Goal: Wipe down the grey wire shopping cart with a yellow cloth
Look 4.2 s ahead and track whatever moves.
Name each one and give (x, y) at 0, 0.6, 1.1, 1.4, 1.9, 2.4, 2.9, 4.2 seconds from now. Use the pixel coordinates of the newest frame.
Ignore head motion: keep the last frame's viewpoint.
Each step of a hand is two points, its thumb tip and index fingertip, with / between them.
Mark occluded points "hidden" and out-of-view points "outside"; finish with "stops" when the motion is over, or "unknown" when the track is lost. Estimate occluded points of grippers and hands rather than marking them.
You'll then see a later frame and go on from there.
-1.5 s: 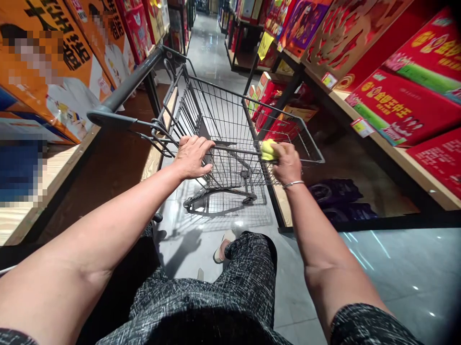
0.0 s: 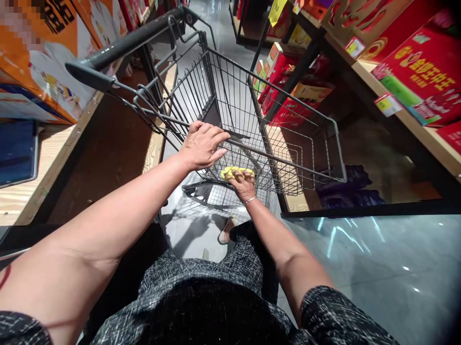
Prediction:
grey wire shopping cart: (230, 125) (231, 129) (232, 132) (233, 135) (239, 135) (239, 131) (242, 132) (233, 128)
yellow cloth: (235, 172) (254, 168) (243, 199) (271, 184) (253, 201) (275, 197) (274, 201) (320, 171)
left hand: (228, 151)/(231, 139) (226, 148)/(223, 143) (219, 152)/(214, 147) (238, 153)/(235, 145) (249, 177)/(253, 162) (261, 188)/(276, 168) (259, 185)/(271, 169) (269, 174)/(273, 162)
right hand: (233, 182)/(226, 177) (255, 178)/(248, 171) (245, 206)/(239, 203) (272, 194)/(264, 185) (254, 207)/(250, 202) (281, 204)/(272, 196) (281, 210)/(272, 201) (323, 186)/(322, 168)

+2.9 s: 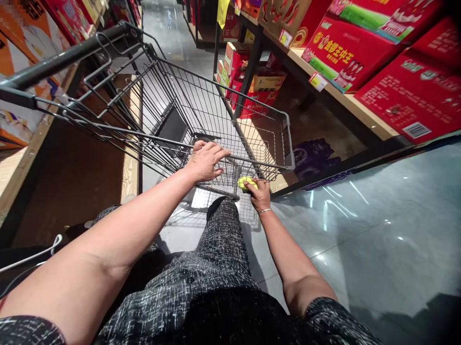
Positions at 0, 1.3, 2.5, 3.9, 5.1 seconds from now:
grey wire shopping cart: (194, 125) (188, 123) (183, 121) (153, 130) (168, 136)
yellow cloth: (246, 183) (273, 147) (222, 188) (215, 170) (242, 170)
left hand: (223, 169)/(229, 153) (230, 157)/(231, 146) (194, 135)/(193, 136) (219, 197)/(211, 197) (187, 178)/(185, 180)
right hand: (254, 189)/(244, 183) (277, 158)/(274, 143) (221, 195)/(217, 195) (212, 181)/(216, 165) (250, 179)/(241, 163)

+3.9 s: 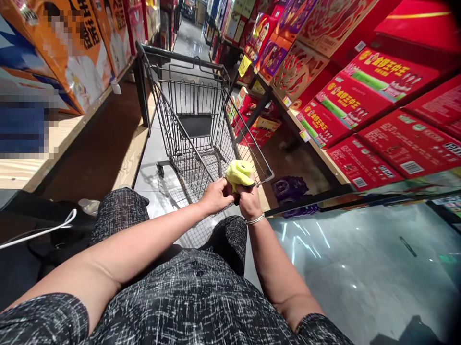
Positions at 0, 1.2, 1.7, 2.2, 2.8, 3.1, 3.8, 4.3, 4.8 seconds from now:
grey wire shopping cart: (202, 134) (205, 141) (203, 138) (202, 135) (197, 133) (194, 131) (192, 128) stops
yellow cloth: (240, 173) (248, 182) (198, 187) (185, 200) (192, 192) (198, 177) (189, 167) (209, 168) (195, 186)
left hand: (234, 195)/(229, 193) (210, 176)/(204, 178) (191, 163)/(191, 166) (174, 152)/(174, 157) (186, 186)/(191, 168) (172, 181)/(179, 163) (173, 173)/(176, 159) (179, 169)/(189, 157) (175, 168)/(187, 160)
right hand: (237, 180)/(240, 171) (253, 190)/(248, 176) (196, 198)/(186, 191) (185, 210)/(178, 208) (192, 200)/(184, 200) (198, 187)/(190, 183) (187, 177)/(177, 172) (207, 177)/(199, 170) (195, 195)/(187, 192)

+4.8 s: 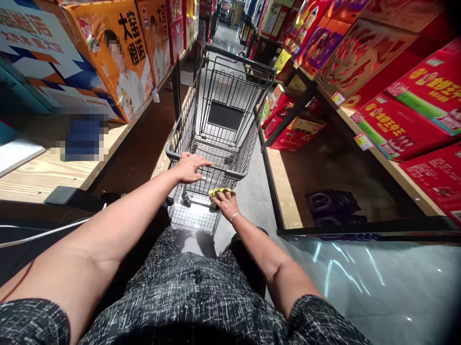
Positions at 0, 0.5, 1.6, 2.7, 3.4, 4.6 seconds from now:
grey wire shopping cart: (218, 134) (218, 132) (212, 132) (222, 136) (229, 138) (231, 139)
yellow cloth: (218, 192) (215, 181) (239, 153) (211, 194) (202, 190) (245, 147)
left hand: (200, 174)/(212, 166) (199, 170)/(208, 166) (214, 183)/(221, 174) (207, 163)/(205, 174) (201, 151)/(197, 171) (204, 174)/(200, 168)
right hand: (218, 201)/(210, 198) (220, 185)/(212, 177) (245, 159)/(237, 148) (214, 199)/(210, 190) (202, 199)/(197, 197) (251, 159)/(245, 143)

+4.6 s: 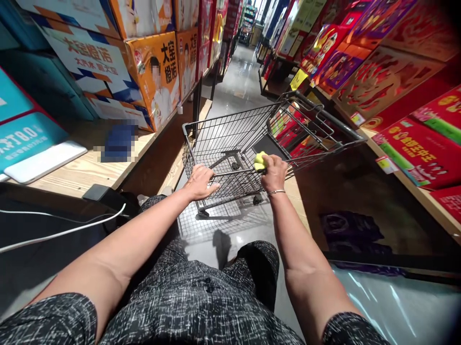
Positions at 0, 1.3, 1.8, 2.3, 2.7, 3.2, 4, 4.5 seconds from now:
grey wire shopping cart: (249, 153) (256, 163) stops
yellow cloth: (260, 161) (228, 182) (226, 194) (236, 190) (236, 193) (239, 169) (286, 175) (237, 195)
left hand: (219, 184)/(216, 178) (212, 167)/(213, 165) (208, 163)/(212, 170) (223, 173)/(223, 169) (221, 173)/(221, 170) (219, 182)/(220, 171) (222, 176)/(224, 160) (233, 166)/(232, 171)
right hand: (265, 173)/(261, 157) (228, 189)/(221, 184) (227, 201)/(220, 199) (238, 197)/(231, 192) (241, 199)/(234, 195) (244, 182)/(239, 164) (290, 189)/(291, 170) (239, 202)/(233, 196)

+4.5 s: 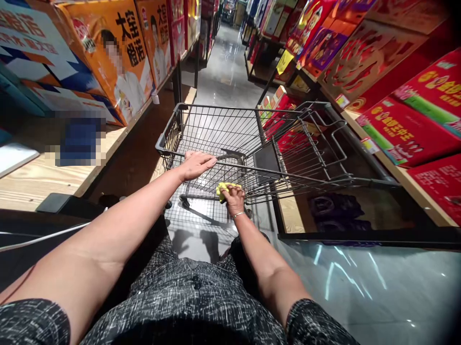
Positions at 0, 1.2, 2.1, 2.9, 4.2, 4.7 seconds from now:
yellow cloth: (225, 189) (225, 198) (226, 202) (229, 178) (257, 209) (263, 202)
left hand: (216, 160)/(217, 164) (223, 160)/(221, 164) (226, 161)/(228, 163) (228, 161)/(227, 163) (243, 168)/(240, 170) (247, 178)/(251, 174)
right hand: (228, 195)/(222, 190) (224, 203)/(219, 201) (228, 207)/(222, 203) (237, 184)/(229, 175) (263, 214)/(256, 205) (269, 211)/(262, 195)

